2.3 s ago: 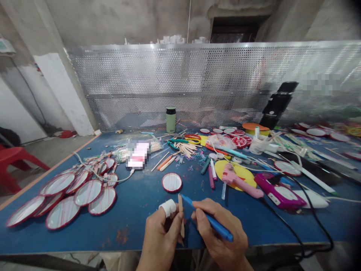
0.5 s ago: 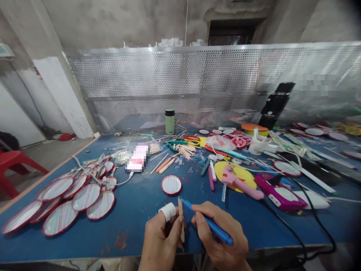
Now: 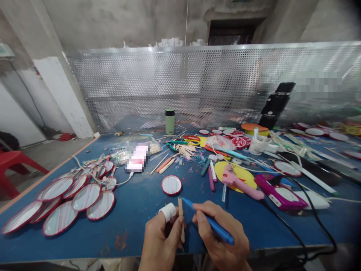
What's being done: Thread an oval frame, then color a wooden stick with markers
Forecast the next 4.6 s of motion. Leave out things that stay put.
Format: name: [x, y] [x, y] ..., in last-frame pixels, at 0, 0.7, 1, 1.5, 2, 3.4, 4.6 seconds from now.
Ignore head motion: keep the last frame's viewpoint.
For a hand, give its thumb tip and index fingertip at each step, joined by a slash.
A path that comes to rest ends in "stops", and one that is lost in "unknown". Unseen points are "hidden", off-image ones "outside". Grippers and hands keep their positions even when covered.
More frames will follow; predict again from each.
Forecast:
left hand: [185, 214]/[186, 221] [185, 216]/[186, 224] [184, 215]/[186, 222] [184, 215]/[186, 223] [183, 215]/[186, 223] [185, 215]/[187, 221] [186, 212]/[188, 213]

